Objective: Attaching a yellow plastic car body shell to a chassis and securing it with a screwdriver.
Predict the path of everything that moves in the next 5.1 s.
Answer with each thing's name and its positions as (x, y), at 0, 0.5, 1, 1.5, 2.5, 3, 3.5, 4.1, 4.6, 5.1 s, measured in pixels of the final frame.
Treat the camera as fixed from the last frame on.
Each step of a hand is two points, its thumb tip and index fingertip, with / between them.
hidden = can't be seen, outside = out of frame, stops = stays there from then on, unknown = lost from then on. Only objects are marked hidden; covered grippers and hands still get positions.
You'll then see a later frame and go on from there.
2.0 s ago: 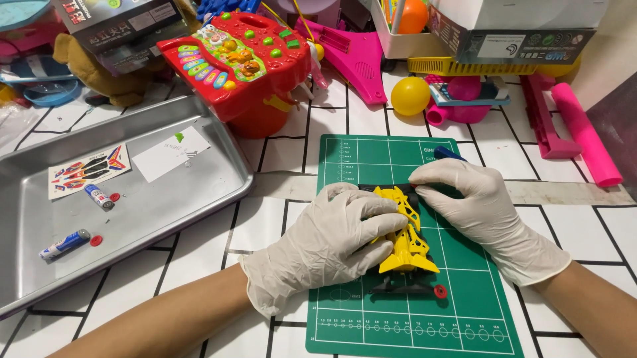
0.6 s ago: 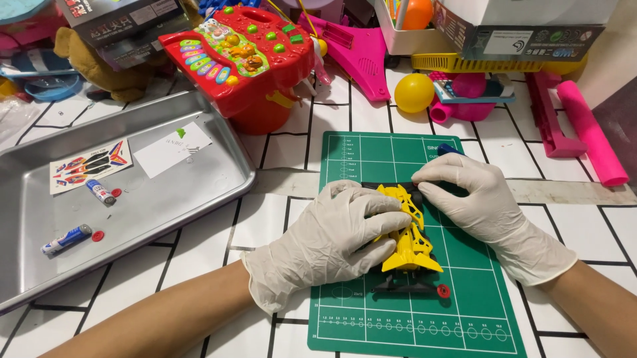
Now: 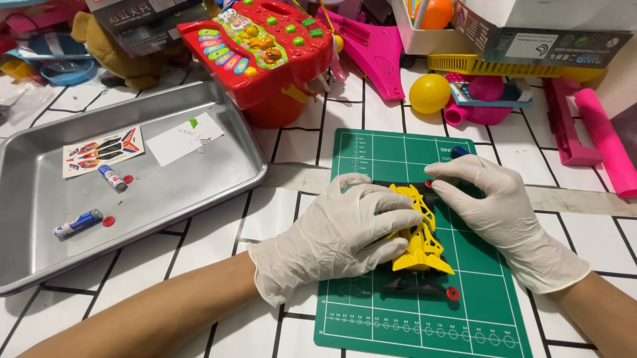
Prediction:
small red roller: (127, 179) hidden hidden hidden hidden (405, 191) (391, 172) (375, 178) stops
metal tray: (121, 183) (121, 183) (121, 183) (121, 183) (169, 221) stops
left hand: (407, 242)/(417, 217) (226, 158)/(210, 163) (125, 190)/(130, 174) (124, 166)/(133, 165) (269, 234)/(271, 240) (402, 191)/(408, 175) (390, 169)/(386, 158) (380, 216)/(368, 147) (392, 220)/(367, 150) (391, 222)/(368, 148)
right hand: (436, 184)/(429, 171) (442, 179)/(435, 164) (444, 177)/(436, 164) (444, 178)/(436, 166) (441, 180)/(434, 168) (430, 195)/(431, 180) (390, 177)/(393, 163) (381, 185)/(370, 154) (379, 184)/(371, 154) (385, 185)/(368, 156)

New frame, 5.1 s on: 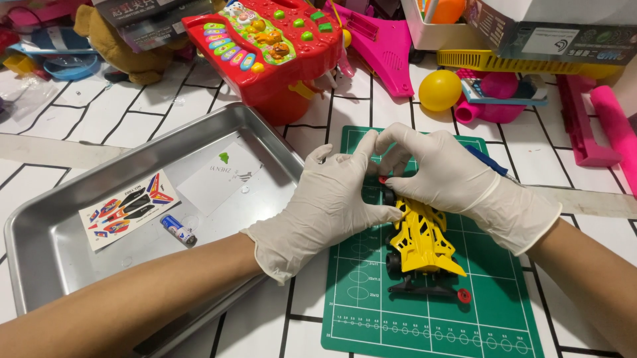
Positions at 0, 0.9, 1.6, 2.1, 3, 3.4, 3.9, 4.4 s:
small red roller: (115, 219) (115, 219) (115, 219) (205, 237) (404, 277) (406, 291) (404, 302) hidden
left hand: (401, 222)/(378, 146) (403, 222)/(378, 154) (167, 244)/(185, 240) (154, 299)/(171, 296) (402, 277)/(419, 237) (410, 287)/(415, 225) (399, 293)/(419, 228) (372, 305)/(422, 234)
right hand: (395, 184)/(379, 154) (387, 187)/(371, 159) (438, 212)/(429, 183) (445, 219)/(438, 195) (425, 299)/(431, 283) (413, 284)/(413, 277) (409, 294)/(410, 288) (406, 292)/(395, 284)

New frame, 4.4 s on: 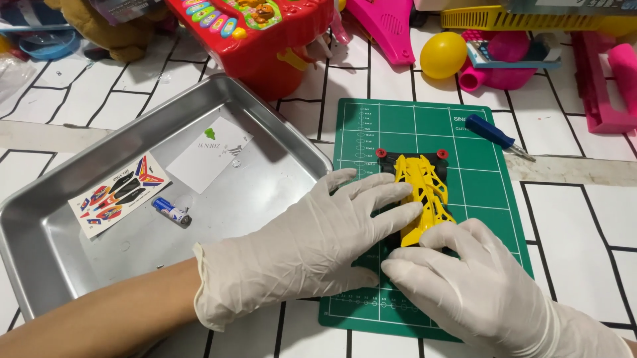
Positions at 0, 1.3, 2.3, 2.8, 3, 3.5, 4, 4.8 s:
blue-handled screwdriver: (498, 137) (498, 137) (498, 137) (498, 137) (482, 129) (502, 132) (560, 131) (542, 145)
left hand: (368, 285)/(418, 212) (371, 281)/(417, 217) (151, 274)/(162, 262) (144, 264)/(168, 256) (163, 240)/(184, 229) (382, 180)/(371, 159) (431, 133)/(441, 116) (439, 125)/(445, 102)
right hand: (400, 273)/(390, 265) (407, 274)/(385, 272) (522, 135)/(523, 112) (530, 122)/(525, 110) (496, 136)/(501, 109) (486, 138)/(485, 112) (536, 142)/(564, 96) (516, 163)/(552, 134)

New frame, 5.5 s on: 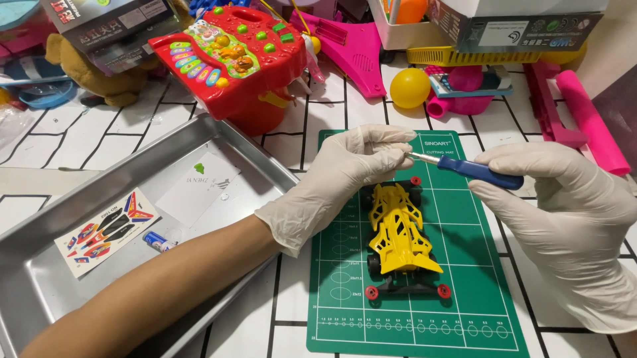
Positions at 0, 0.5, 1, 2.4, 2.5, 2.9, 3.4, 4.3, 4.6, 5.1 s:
blue-handled screwdriver: (468, 169) (470, 170) (469, 170) (475, 167) (475, 167) (477, 167) (475, 168) (491, 168) (500, 164) (499, 168)
tiny metal screw: (408, 153) (410, 156) (410, 155) (411, 153) (411, 154) (411, 153) (411, 155) (421, 168) stops
left hand: (404, 155)/(410, 134) (405, 156)/(410, 134) (406, 154)/(410, 132) (409, 151)/(410, 129) (408, 153)/(412, 128) (409, 153)/(412, 128) (409, 152)/(414, 130) (419, 168)/(427, 141) (419, 166)/(425, 136) (419, 172)/(423, 142)
right hand: (471, 184)/(501, 165) (474, 185)/(498, 158) (470, 178)/(496, 162) (473, 171)/(491, 156) (474, 172)/(494, 158) (478, 172)/(500, 158) (478, 178)/(499, 159) (464, 167)/(498, 146) (472, 165)/(506, 141) (472, 169)/(501, 145)

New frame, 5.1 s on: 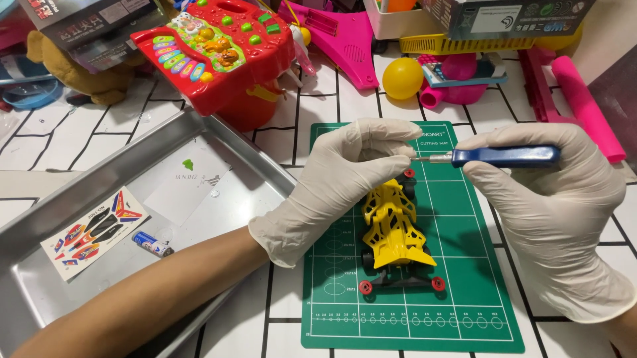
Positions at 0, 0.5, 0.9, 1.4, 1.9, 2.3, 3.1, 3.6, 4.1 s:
blue-handled screwdriver: (492, 157) (488, 158) (486, 160) (492, 142) (451, 133) (443, 140) (440, 142) (433, 143) (422, 145)
tiny metal screw: (413, 159) (413, 163) (414, 165) (416, 159) (412, 165) (410, 171) (410, 173) stops
left hand: (409, 163)/(414, 132) (411, 171)/(414, 134) (412, 171)/(416, 138) (401, 166)/(409, 137) (407, 192)/(403, 165) stops
right hand: (464, 158)/(493, 134) (461, 160)/(483, 142) (458, 165)/(489, 142) (465, 149)/(503, 108) (440, 143)/(446, 99) (433, 149)/(433, 107) (430, 156)/(425, 110) (423, 158)/(418, 113) (431, 142)/(400, 114)

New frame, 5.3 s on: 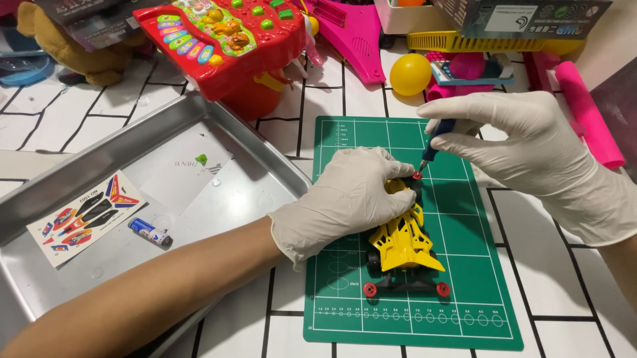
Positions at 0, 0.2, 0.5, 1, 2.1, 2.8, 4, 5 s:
blue-handled screwdriver: (434, 143) (433, 142) (432, 143) (435, 144) (456, 148) (453, 152) (453, 162) (457, 162)
right hand: (433, 146)/(419, 108) (439, 153)/(418, 112) (436, 158)/(418, 117) (437, 153)/(421, 112) (439, 169)/(446, 151) (442, 170)/(441, 158) (439, 181)/(439, 166) (448, 178)/(440, 157)

